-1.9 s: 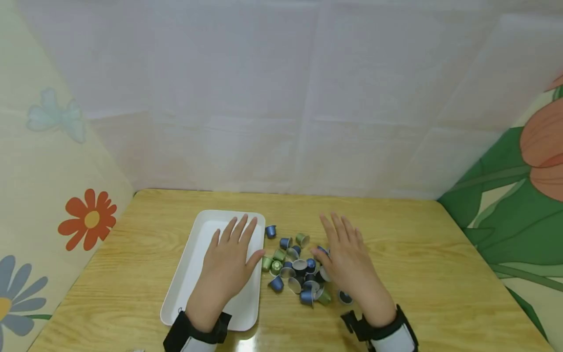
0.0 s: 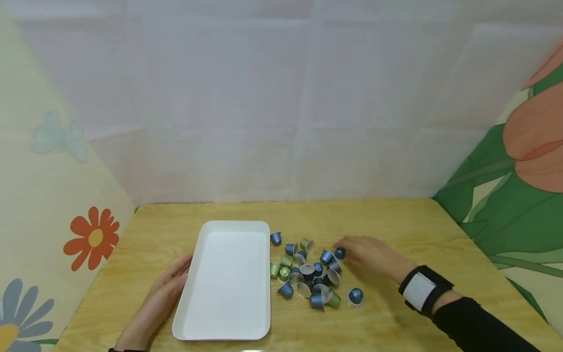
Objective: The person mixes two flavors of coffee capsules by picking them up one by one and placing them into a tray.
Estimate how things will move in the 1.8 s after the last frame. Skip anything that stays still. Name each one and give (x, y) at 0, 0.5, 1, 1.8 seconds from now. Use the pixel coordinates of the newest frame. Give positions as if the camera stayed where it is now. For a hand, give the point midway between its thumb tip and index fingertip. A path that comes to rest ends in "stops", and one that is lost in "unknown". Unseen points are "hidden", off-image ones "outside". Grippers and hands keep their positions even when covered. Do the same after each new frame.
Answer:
blue coffee capsule: (340, 253) (339, 252) (315, 228) (260, 222)
right hand: (351, 255) (348, 254) (323, 232) (268, 223)

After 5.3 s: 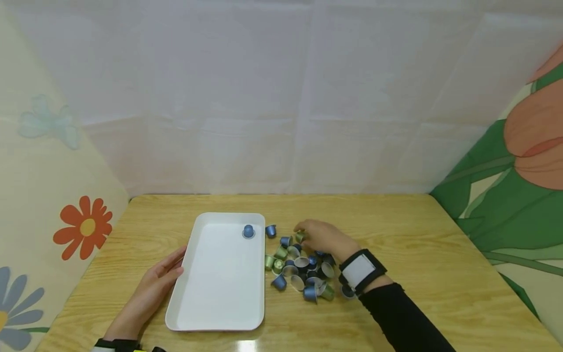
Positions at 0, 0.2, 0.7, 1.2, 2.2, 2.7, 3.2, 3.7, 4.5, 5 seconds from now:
green coffee capsule: (300, 237) (300, 237) (299, 237) (297, 231) (268, 227) (251, 238) (250, 243) (252, 242) stops
right hand: (309, 238) (308, 240) (307, 240) (304, 233) (274, 231) (260, 241) (258, 244) (260, 244) (277, 237) (301, 235)

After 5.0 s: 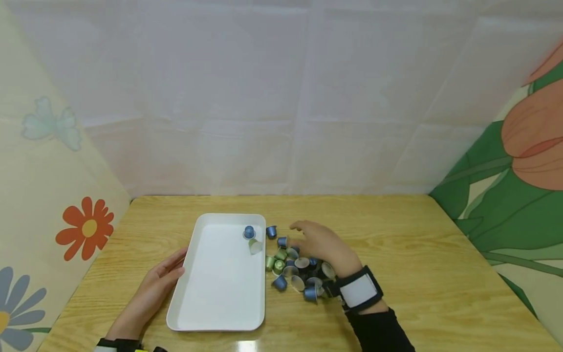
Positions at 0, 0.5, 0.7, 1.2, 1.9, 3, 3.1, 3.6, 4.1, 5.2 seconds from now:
blue coffee capsule: (320, 251) (320, 251) (320, 251) (321, 255) (321, 249) (265, 262) (260, 266) (252, 276) (251, 281) (256, 279)
right hand: (300, 235) (325, 244) (329, 250) (333, 255) (331, 250) (273, 263) (269, 266) (262, 275) (260, 277) (282, 283)

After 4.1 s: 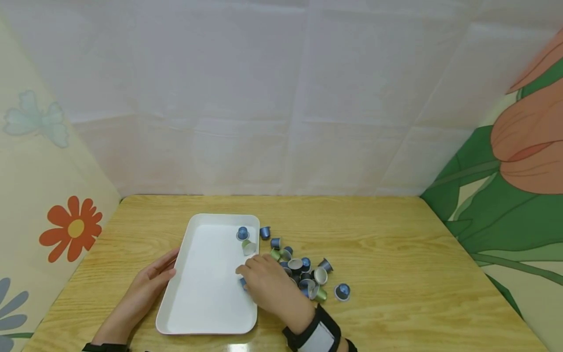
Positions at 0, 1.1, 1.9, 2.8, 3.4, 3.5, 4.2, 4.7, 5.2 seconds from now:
blue coffee capsule: (342, 291) (342, 291) hidden (343, 292) (343, 290) (343, 289) (322, 255) (287, 240) (255, 229)
right hand: (253, 279) (276, 285) (333, 296) (352, 297) (355, 293) (355, 291) (333, 260) (298, 245) (267, 228)

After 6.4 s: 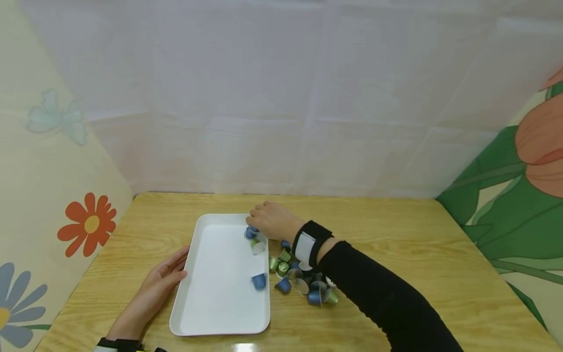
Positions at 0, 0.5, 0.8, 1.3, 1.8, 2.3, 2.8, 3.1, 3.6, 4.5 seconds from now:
blue coffee capsule: (275, 232) (275, 232) (275, 232) (275, 232) (275, 232) (272, 232) (276, 230) (277, 226) (266, 227) (254, 236)
right hand: (265, 225) (271, 224) (275, 218) (288, 221) (285, 231) (283, 235) (287, 234) (288, 230) (277, 228) (264, 235)

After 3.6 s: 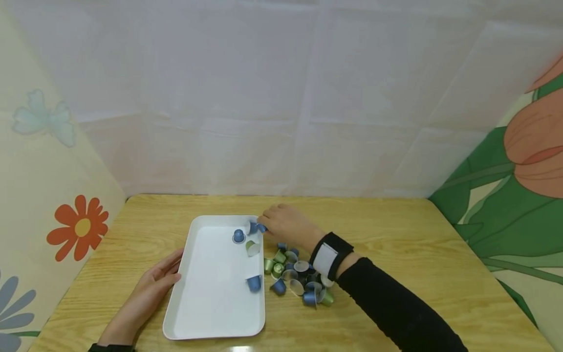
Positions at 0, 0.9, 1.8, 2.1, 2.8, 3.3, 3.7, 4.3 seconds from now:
blue coffee capsule: (262, 228) (249, 237) stops
right hand: (272, 229) (260, 236) (272, 238) (286, 244) (327, 257) (344, 265) (345, 269) (342, 272)

